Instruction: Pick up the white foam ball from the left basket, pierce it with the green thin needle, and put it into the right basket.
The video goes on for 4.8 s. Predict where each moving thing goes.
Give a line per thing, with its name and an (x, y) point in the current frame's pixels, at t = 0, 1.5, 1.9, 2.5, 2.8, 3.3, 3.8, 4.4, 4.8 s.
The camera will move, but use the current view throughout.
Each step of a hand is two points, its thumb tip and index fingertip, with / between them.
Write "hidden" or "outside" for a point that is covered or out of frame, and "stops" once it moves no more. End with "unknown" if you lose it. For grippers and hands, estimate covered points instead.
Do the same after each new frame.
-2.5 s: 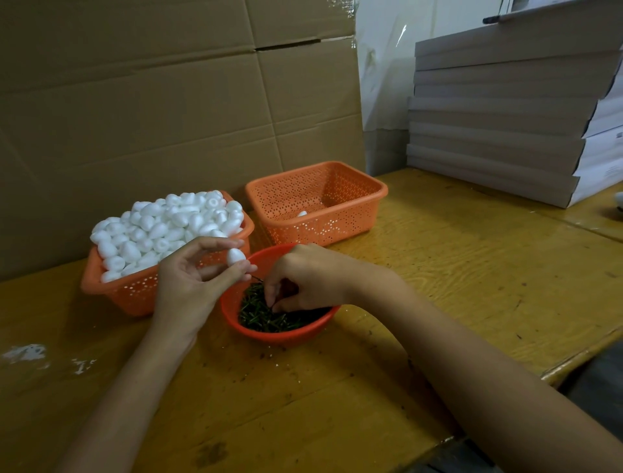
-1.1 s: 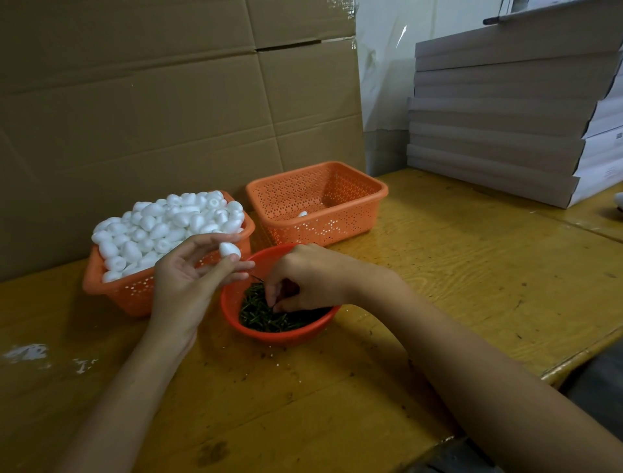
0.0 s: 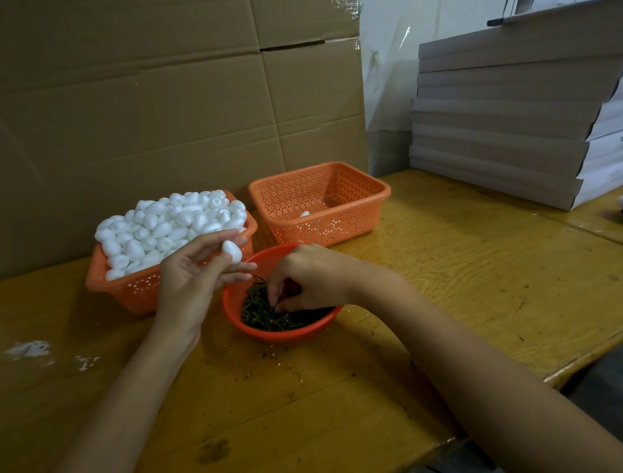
thin green needle: hidden hidden hidden hidden hidden hidden hidden (274, 279) (263, 270)
right hand: (281, 302)/(271, 300) (280, 302)/(271, 301) (281, 302)/(272, 300) (281, 302)/(271, 300) (273, 298)/(266, 293) (272, 289)/(264, 284) (265, 281)/(262, 278) (275, 282)/(262, 279) (270, 262)/(258, 261)

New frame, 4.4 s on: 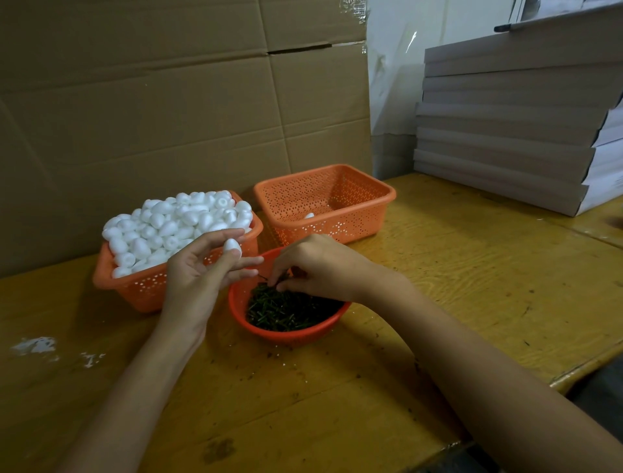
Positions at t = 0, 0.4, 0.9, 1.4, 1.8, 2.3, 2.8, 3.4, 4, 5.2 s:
white foam ball: (233, 248) (239, 247) (246, 253) (246, 255) (243, 254) (242, 255) (244, 253) (245, 252) (244, 246) (246, 246)
thin green needle: (279, 280) (269, 270) (270, 259) (266, 255) (272, 258) (275, 243) (262, 251) stops
right hand: (280, 283)/(268, 279) (276, 262)/(263, 261) (273, 259)/(275, 248) (274, 258)/(279, 249) (281, 259)/(267, 247) (277, 247)/(277, 240) (273, 251)/(279, 243) (273, 249)/(275, 242) (271, 243)/(275, 237) (265, 248)/(270, 248)

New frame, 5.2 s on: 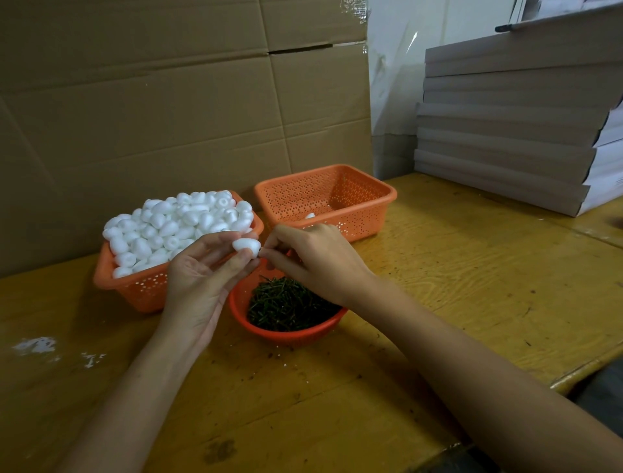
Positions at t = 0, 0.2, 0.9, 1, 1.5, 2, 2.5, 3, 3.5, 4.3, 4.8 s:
white foam ball: (247, 246) (247, 245) (249, 245) (249, 245) (248, 244) (249, 245) (252, 246) (253, 245) (257, 249) (254, 246) (303, 182)
thin green needle: (263, 249) (263, 249) hidden hidden hidden hidden hidden hidden hidden hidden (309, 195)
left hand: (248, 253)/(241, 235) (248, 252)/(242, 233) (245, 250)/(239, 231) (246, 250)/(239, 232) (245, 250)/(240, 230) (245, 250)/(240, 230) (253, 251)/(244, 230) (253, 254)/(244, 232) (258, 257)/(248, 231) (252, 254)/(243, 232) (197, 247)/(185, 239)
right hand: (266, 248)/(271, 248) (265, 249)/(269, 249) (264, 251)/(266, 249) (264, 252)/(266, 249) (266, 255)/(267, 250) (262, 257)/(266, 255) (261, 261)/(270, 263) (263, 259)/(270, 258) (267, 265)/(271, 263) (264, 263)/(270, 246) (308, 203)/(321, 196)

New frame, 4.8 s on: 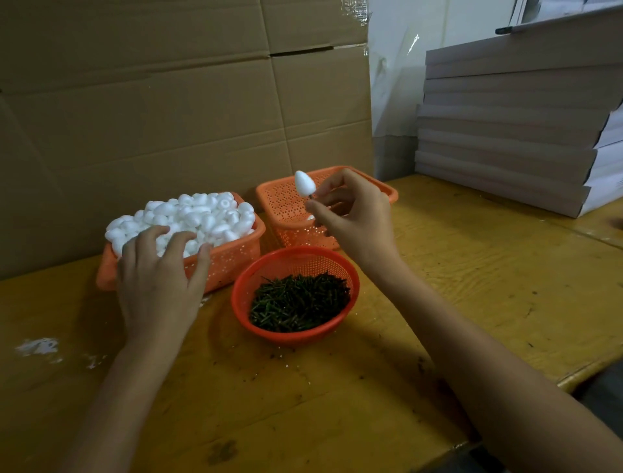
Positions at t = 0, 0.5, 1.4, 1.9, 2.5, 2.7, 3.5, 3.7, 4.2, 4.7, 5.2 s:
white foam ball: (305, 183) (328, 200) (324, 206) hidden hidden hidden hidden hidden hidden hidden hidden
thin green needle: (311, 197) (337, 204) (333, 209) hidden hidden hidden hidden hidden hidden hidden hidden
white foam ball: hidden hidden hidden (232, 251) (252, 256) (259, 255) (272, 271) stops
left hand: (199, 248)/(187, 241) (197, 253)/(185, 268) (178, 245)/(186, 236) (226, 258)/(232, 239) (263, 262)/(259, 241) (266, 263)/(255, 245) (278, 278)/(278, 262) (276, 273)/(276, 253) (279, 279)/(275, 263) stops
right hand: (310, 205)/(322, 197) (338, 206)/(342, 204) (338, 209)/(335, 202) (340, 204)/(337, 197) (295, 239)/(294, 238) (284, 289)/(287, 282) (292, 300)/(286, 293) stops

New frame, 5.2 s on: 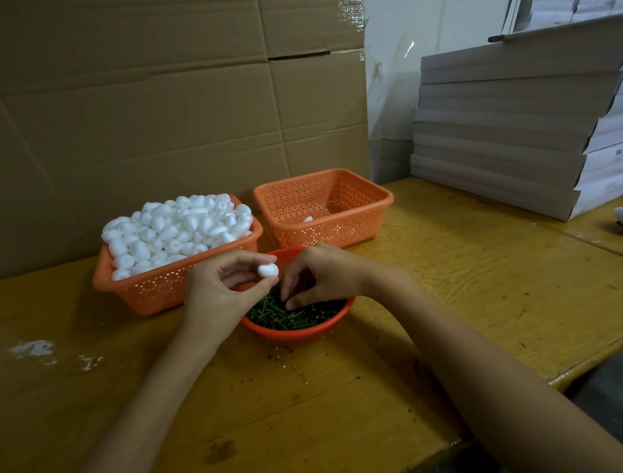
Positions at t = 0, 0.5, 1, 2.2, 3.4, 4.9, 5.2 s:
left hand: (276, 280)/(272, 261) (270, 273)/(273, 247) (276, 278)/(276, 263) (278, 280)/(271, 259) (279, 280)/(277, 261) (278, 277)/(270, 243) (276, 270)/(270, 247)

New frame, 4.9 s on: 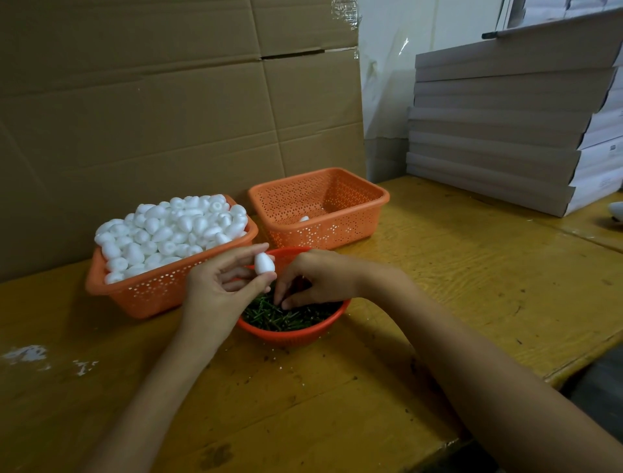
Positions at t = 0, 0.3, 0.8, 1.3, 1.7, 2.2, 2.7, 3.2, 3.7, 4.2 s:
white foam ball: (265, 264) (265, 262) (263, 265) (257, 265) (257, 263) (250, 259) stops
thin green needle: hidden hidden hidden hidden hidden hidden (280, 252) (266, 250) (263, 257) (263, 258)
left hand: (273, 278)/(265, 244) (271, 271)/(265, 248) (271, 273)/(267, 255) (266, 270)/(264, 259) (266, 270)/(260, 260) (258, 263)/(253, 256) (255, 262)/(248, 253) (254, 262)/(245, 246) stops
right hand: (286, 300)/(275, 298) (286, 294)/(273, 292) (280, 281)/(280, 282) (286, 290)/(279, 284) (291, 284)/(284, 275) (284, 264)/(281, 256) (278, 239)/(284, 245) (277, 250)/(277, 245) (273, 256)/(275, 250) (271, 259)/(272, 252)

